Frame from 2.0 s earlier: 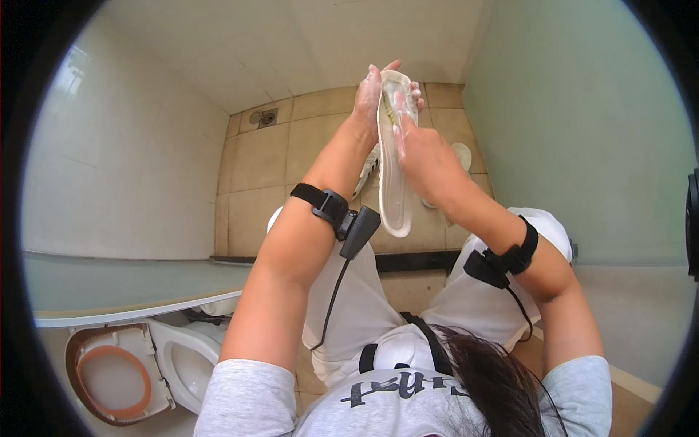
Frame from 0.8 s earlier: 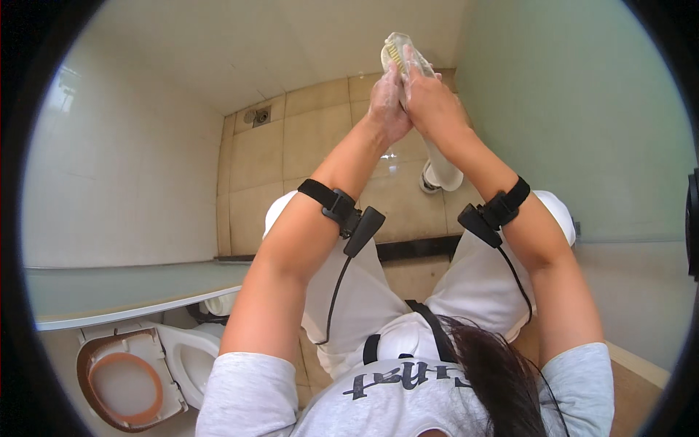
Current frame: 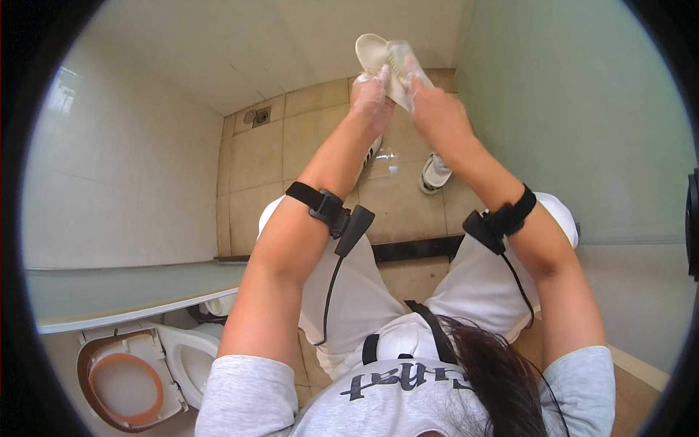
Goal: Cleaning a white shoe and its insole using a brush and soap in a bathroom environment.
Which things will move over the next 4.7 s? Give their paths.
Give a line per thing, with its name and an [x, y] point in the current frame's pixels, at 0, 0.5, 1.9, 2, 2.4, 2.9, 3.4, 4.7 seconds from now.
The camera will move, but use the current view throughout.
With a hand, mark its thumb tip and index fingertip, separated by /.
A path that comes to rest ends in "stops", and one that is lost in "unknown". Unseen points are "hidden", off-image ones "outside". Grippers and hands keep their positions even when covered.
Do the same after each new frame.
white shoe insole: [402, 90] [403, 84] [390, 80] [388, 73] [389, 64] [412, 97] [397, 113] [400, 117]
scrub brush with yellow bristles: [408, 72] [420, 68] [388, 97] [387, 89] [401, 64] [412, 57] [398, 88] [412, 102]
left hand: [386, 66]/[391, 61] [387, 66]/[389, 60] [371, 64]/[375, 62] [374, 63]/[377, 61] [381, 54]/[384, 48] [391, 65]/[393, 60] [375, 70]/[379, 63] [386, 58]/[389, 68]
right hand: [417, 97]/[415, 65] [428, 83]/[425, 52] [393, 110]/[390, 78] [396, 104]/[393, 74] [404, 76]/[405, 53] [415, 75]/[416, 47] [411, 115]/[408, 74] [428, 129]/[426, 93]

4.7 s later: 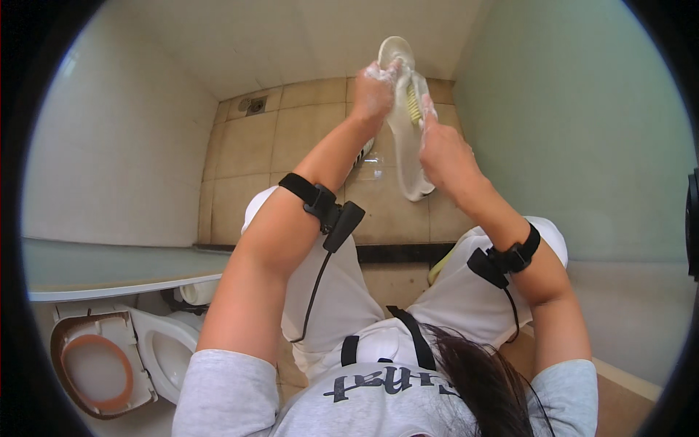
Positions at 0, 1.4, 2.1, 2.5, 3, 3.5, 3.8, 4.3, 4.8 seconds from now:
white shoe insole: [405, 122] [429, 120] [424, 126] [407, 112] [399, 103] [423, 119] [399, 108] [407, 114] [423, 121]
scrub brush with yellow bristles: [421, 109] [477, 79] [447, 85] [423, 107] [410, 98] [440, 77] [411, 103] [417, 101] [442, 75]
left hand: [401, 62]/[402, 72] [444, 97]/[439, 88] [430, 101]/[431, 93] [414, 92]/[416, 86] [405, 83]/[407, 73] [427, 95]/[427, 84] [405, 85]/[407, 73] [412, 93]/[413, 77] [424, 93]/[426, 81]
right hand: [433, 137]/[435, 102] [462, 71]/[466, 71] [453, 103]/[452, 78] [436, 138]/[438, 103] [422, 132]/[427, 94] [445, 109]/[452, 73] [426, 137]/[431, 96] [429, 135]/[434, 98] [444, 104]/[453, 71]

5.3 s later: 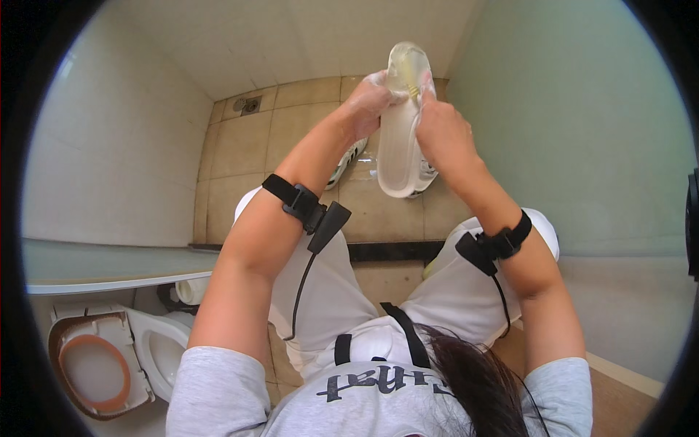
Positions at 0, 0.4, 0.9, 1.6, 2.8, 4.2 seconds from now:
scrub brush with yellow bristles: [417, 86] [403, 97] [425, 69] [424, 73] [405, 92] [396, 101]
left hand: [410, 94]/[413, 79] [398, 87]/[399, 74] [419, 97]/[424, 84] [418, 99]/[424, 85] [391, 92]/[397, 81] [385, 87]/[388, 69]
right hand: [429, 114]/[434, 80] [419, 128]/[418, 93] [433, 97]/[437, 65] [435, 101]/[438, 68] [416, 109]/[415, 84] [410, 128]/[410, 93]

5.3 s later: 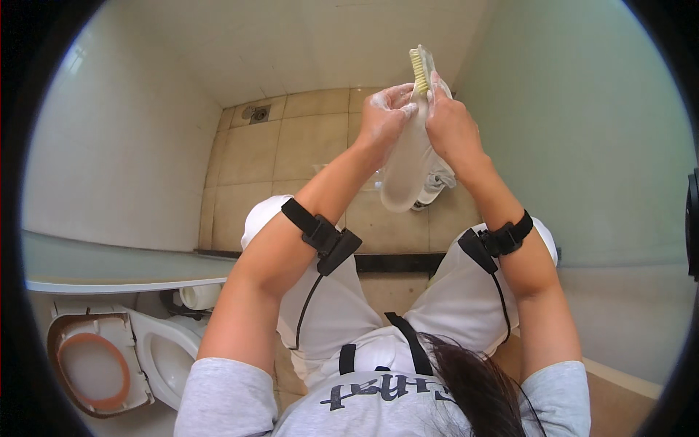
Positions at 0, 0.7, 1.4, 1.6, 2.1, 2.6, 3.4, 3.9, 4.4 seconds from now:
white shoe insole: [412, 142] [410, 147] [409, 142] [399, 136] [410, 139] [406, 141] [417, 119] [421, 134] [401, 118]
scrub brush with yellow bristles: [426, 82] [429, 82] [432, 85] [422, 103] [431, 91] [420, 91] [430, 82] [436, 76] [403, 121]
left hand: [418, 107]/[417, 88] [415, 107]/[404, 82] [412, 102]/[401, 77] [403, 100]/[388, 77] [407, 102]/[404, 82] [404, 102]/[401, 82] [402, 94]/[394, 75] [406, 89]/[403, 88] [373, 86]/[376, 84]
right hand: [436, 108]/[441, 76] [439, 104]/[444, 76] [442, 107]/[448, 80] [431, 129]/[434, 102] [441, 112]/[446, 86] [431, 119]/[437, 89] [448, 111]/[455, 100] [433, 104]/[441, 75] [412, 135]/[416, 108]

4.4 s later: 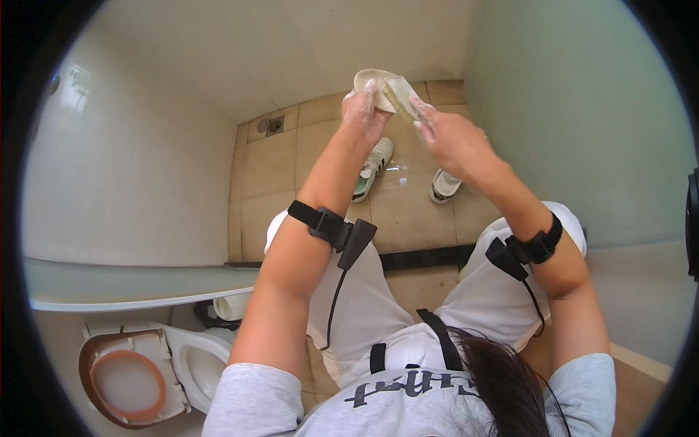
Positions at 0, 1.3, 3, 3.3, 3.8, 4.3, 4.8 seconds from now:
white shoe insole: [408, 107] [391, 112] [410, 104] [384, 108] [393, 109] [405, 114] [394, 116]
scrub brush with yellow bristles: [408, 109] [388, 113] [392, 94] [390, 106] [391, 109] [410, 83] [393, 97]
left hand: [374, 80]/[378, 78] [364, 81]/[374, 81] [361, 75]/[367, 73] [358, 74]/[367, 72] [359, 73]/[374, 74] [378, 72]/[390, 75] [368, 72]/[382, 75]
right hand: [419, 122]/[420, 95] [401, 144]/[397, 104] [408, 125]/[402, 85] [402, 139]/[396, 97] [408, 144]/[402, 99] [420, 111]/[421, 73] [412, 130]/[409, 86]

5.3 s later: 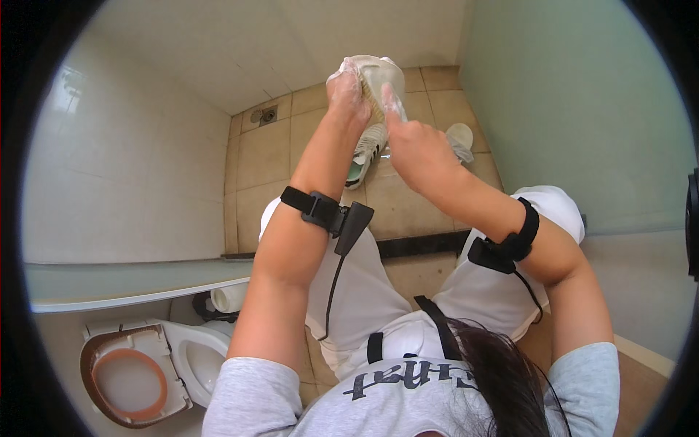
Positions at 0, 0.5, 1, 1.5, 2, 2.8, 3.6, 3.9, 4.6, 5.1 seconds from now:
white shoe insole: [384, 93] [386, 98] [418, 105] [414, 86] [410, 108] [413, 106] [418, 113] [414, 110] [400, 95] [414, 84]
scrub brush with yellow bristles: [384, 101] [394, 94] [425, 50] [449, 70] [447, 30] [410, 69] [404, 74] [414, 56] [391, 77] [430, 49]
left hand: [349, 58]/[367, 58] [350, 61]/[361, 58] [370, 55]/[378, 56] [393, 52]/[394, 59] [402, 67]/[405, 62] [416, 82]/[417, 64] [408, 80]/[412, 58] [406, 90]/[419, 65] [392, 75]/[400, 60] [408, 59]/[411, 35]
right hand: [402, 136]/[398, 91] [408, 131]/[410, 89] [427, 60]/[433, 41] [428, 62]/[437, 65] [453, 50]/[457, 31] [413, 75]/[414, 44] [410, 86]/[409, 53] [415, 66]/[419, 35] [398, 85]/[400, 57] [417, 34]/[425, 7]

